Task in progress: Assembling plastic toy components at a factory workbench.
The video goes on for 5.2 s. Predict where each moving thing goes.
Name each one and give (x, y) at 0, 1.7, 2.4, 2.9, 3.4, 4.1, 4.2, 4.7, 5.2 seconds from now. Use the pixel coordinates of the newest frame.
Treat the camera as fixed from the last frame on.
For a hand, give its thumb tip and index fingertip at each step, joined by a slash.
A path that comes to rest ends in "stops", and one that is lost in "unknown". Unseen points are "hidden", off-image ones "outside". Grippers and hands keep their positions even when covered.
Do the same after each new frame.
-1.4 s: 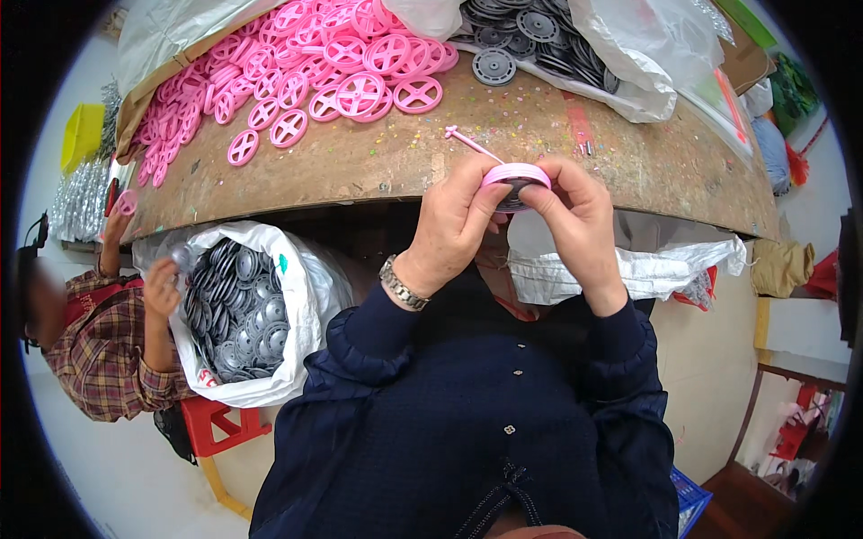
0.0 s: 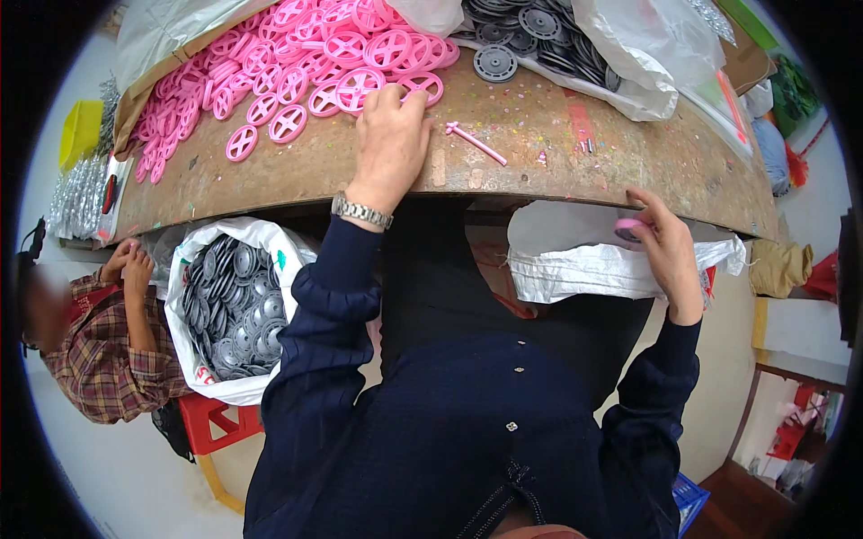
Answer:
pink spoked plastic wheel: (418, 90) (460, 129) (464, 132) (485, 142) (517, 161) (515, 166) (517, 165) (535, 178) (620, 239)
gray plastic hubcap disc: hidden hidden (481, 123) (487, 143) (516, 176) (514, 169) (516, 169) (531, 190) hidden
left hand: (429, 121)/(423, 100) (443, 128)/(449, 121) (440, 123)/(456, 126) (472, 145)/(478, 130) (506, 168)/(507, 160) (504, 183)/(503, 138) (505, 185)/(502, 137) (527, 207)/(526, 144) (404, 72)/(394, 50)
right hand: (638, 231)/(634, 192) (491, 70)/(511, 50) (519, 132)/(511, 120) (529, 158)/(519, 129) (530, 175)/(528, 158) (528, 175)/(526, 148) (529, 175)/(527, 147) (540, 189)/(541, 170) (625, 242)/(629, 227)

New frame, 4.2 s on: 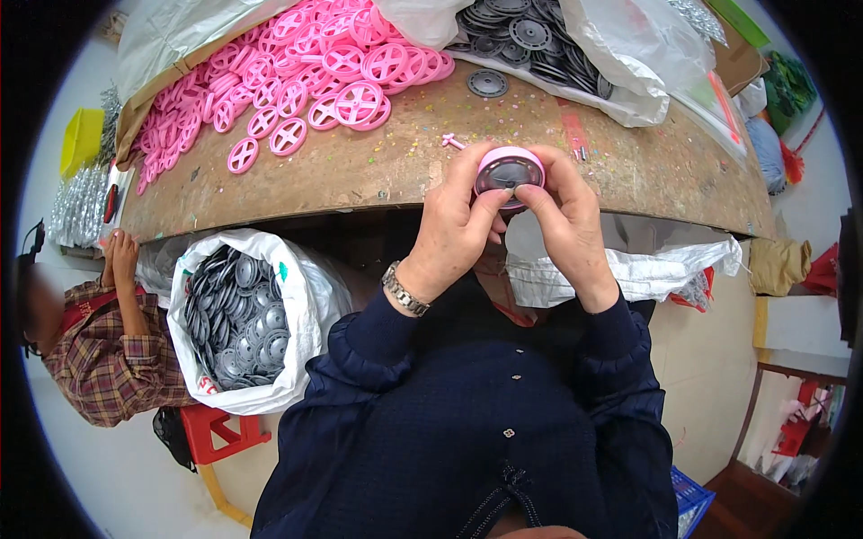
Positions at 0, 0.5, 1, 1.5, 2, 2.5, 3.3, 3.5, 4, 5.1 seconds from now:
pink spoked plastic wheel: (510, 175) (528, 189) (614, 246) hidden hidden hidden hidden hidden hidden hidden
gray plastic hubcap disc: (510, 179) (525, 199) hidden hidden hidden hidden hidden hidden hidden hidden
pink spoked plastic wheel: hidden hidden hidden (449, 91) (477, 142) (450, 142) (449, 138) (448, 136) (479, 151) (505, 166)
gray plastic hubcap disc: (487, 84) (487, 84) (487, 84) (487, 84) (487, 84) (487, 84) (491, 102) (490, 89) (483, 149) (506, 168)
left hand: (499, 195)/(495, 148) (521, 216)/(519, 154) (400, 85)/(389, 64) (438, 115)/(441, 106) (477, 149)/(458, 120) (440, 139)/(446, 131) (442, 138)/(445, 129) (441, 137)/(444, 127) (472, 160)/(475, 138) (499, 184)/(496, 142)
right hand: (522, 185)/(519, 157) (534, 198)/(534, 179) (620, 247)/(623, 231) (580, 183)/(574, 170) (498, 122)/(488, 115) (485, 87)/(498, 80) (483, 94)/(500, 78) (499, 80)/(509, 72) (501, 142)/(511, 130) (520, 174)/(517, 156)

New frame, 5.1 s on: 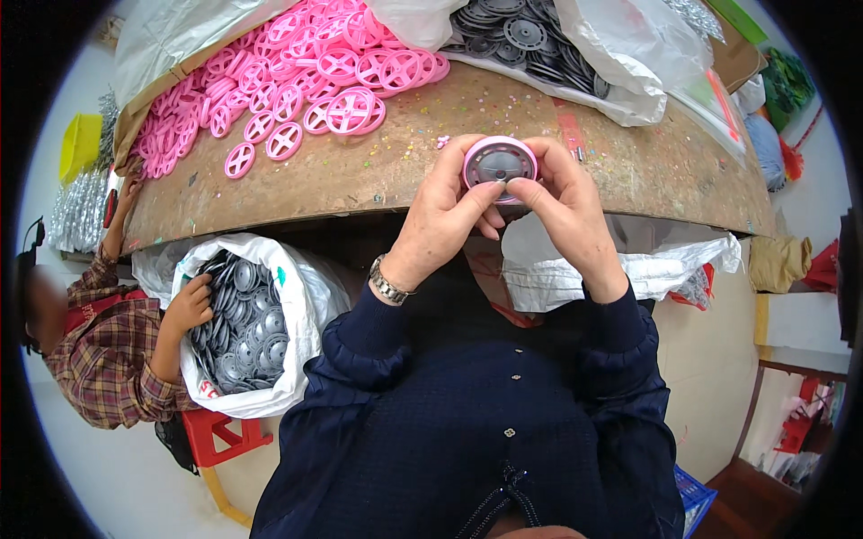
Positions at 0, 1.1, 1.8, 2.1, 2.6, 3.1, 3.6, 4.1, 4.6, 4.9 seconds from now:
gray plastic hubcap disc: hidden hidden hidden hidden hidden (514, 136) (512, 171) (525, 169) (545, 146) (523, 162)
left hand: (494, 187)/(491, 143) (462, 169)/(469, 146) (463, 175)/(472, 158) (463, 175)/(473, 160) (463, 172)/(473, 159) (467, 136)/(486, 139) (505, 163)/(502, 154) (396, 91)/(388, 75) (467, 171)/(483, 156) (491, 188)/(497, 167)
right hand: (515, 176)/(512, 158) (642, 195)/(643, 184) (638, 63)/(657, 57) (633, 86)/(635, 78) (605, 90)/(609, 85) (541, 149)/(534, 140) (531, 166)/(526, 158) (539, 170)/(541, 169) (569, 132)/(560, 137) (544, 144)/(537, 148)

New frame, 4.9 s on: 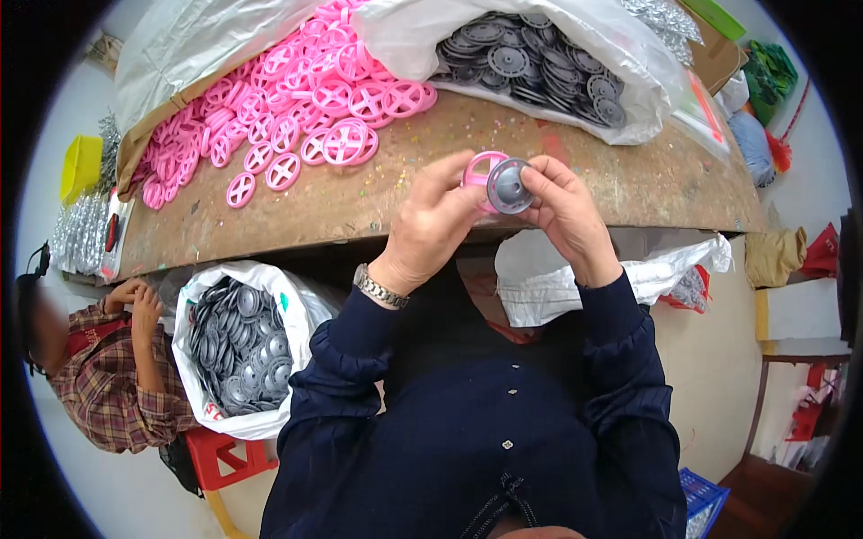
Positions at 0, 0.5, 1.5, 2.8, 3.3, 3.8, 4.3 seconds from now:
pink spoked plastic wheel: (488, 181) (496, 195) (504, 201) (495, 198) (506, 209) (506, 213) (510, 221)
gray plastic hubcap disc: (511, 186) (505, 195) (504, 215) (521, 207) (516, 207) (507, 218) (507, 231)
left hand: (481, 212)/(486, 193) (489, 207)/(492, 185) (493, 213)/(496, 201) (482, 219)/(479, 176) (489, 214)/(495, 186) (492, 218)/(501, 198) (501, 219)/(501, 204)
right hand: (529, 168)/(523, 172) (514, 188)/(519, 182) (516, 209)/(514, 193) (539, 193)/(531, 196) (535, 193)/(534, 196) (522, 208)/(521, 188) (517, 219)/(516, 211)

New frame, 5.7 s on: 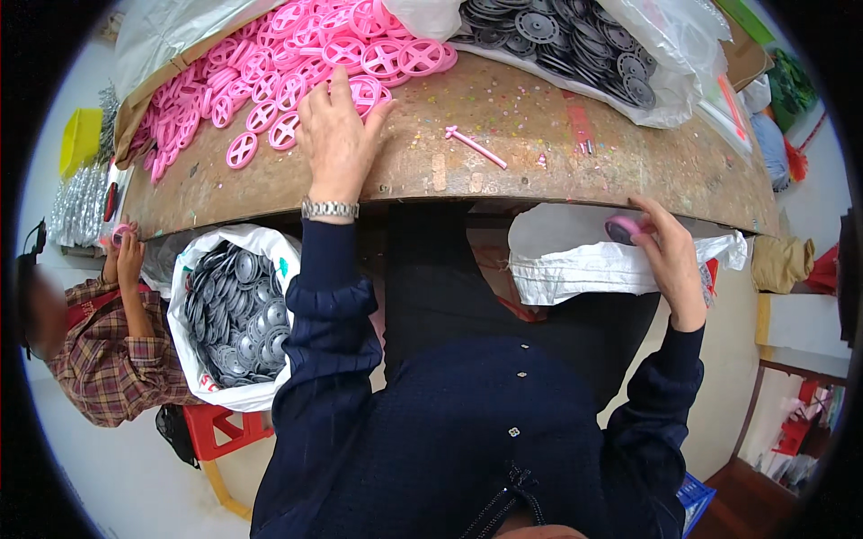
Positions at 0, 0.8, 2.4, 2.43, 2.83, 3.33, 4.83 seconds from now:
pink spoked plastic wheel: (357, 96) (528, 165) (524, 157) (525, 160) (533, 173) (539, 178) (623, 244)
gray plastic hubcap disc: hidden hidden (526, 160) (525, 162) (531, 185) (536, 181) hidden
left hand: (392, 104)/(341, 68) (516, 174)/(510, 136) (509, 168)/(513, 151) (509, 170)/(513, 151) (521, 187)/(528, 170) (533, 191)/(531, 158) (393, 102)/(354, 75)
right hand: (641, 236)/(638, 201) (536, 166)/(533, 150) (545, 163)/(554, 153) (545, 163)/(554, 152) (549, 181)/(544, 165) (547, 174)/(548, 163) (643, 254)/(643, 230)

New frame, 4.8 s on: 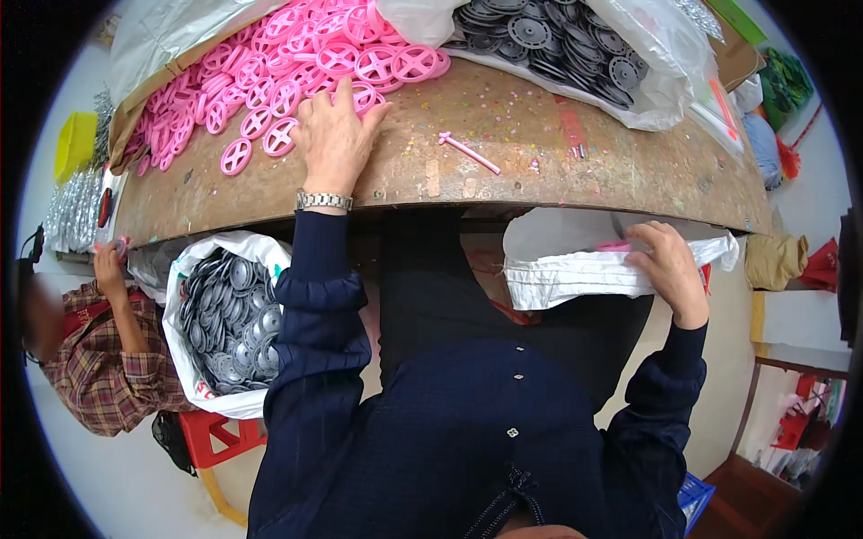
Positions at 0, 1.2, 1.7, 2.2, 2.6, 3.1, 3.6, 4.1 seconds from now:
pink spoked plastic wheel: (355, 101) (484, 143) (484, 144) (486, 146) (499, 146) (510, 160) (511, 170) (533, 179)
gray plastic hubcap disc: hidden hidden hidden (628, 67) (583, 104) (526, 156) (509, 170) (529, 190)
left hand: (387, 108)/(348, 81) (475, 147)/(477, 131) (472, 148)/(475, 132) (474, 146)/(478, 133) (487, 147)/(490, 137) (486, 149)/(502, 149) (498, 170)/(505, 157) (521, 196)/(524, 172)
right hand: (636, 256)/(636, 232) (628, 99)/(630, 91) (617, 94)/(619, 90) (628, 77)/(629, 76) (612, 98)/(601, 100) (564, 176)/(559, 166) (551, 195)/(539, 176) (547, 192)/(542, 178)

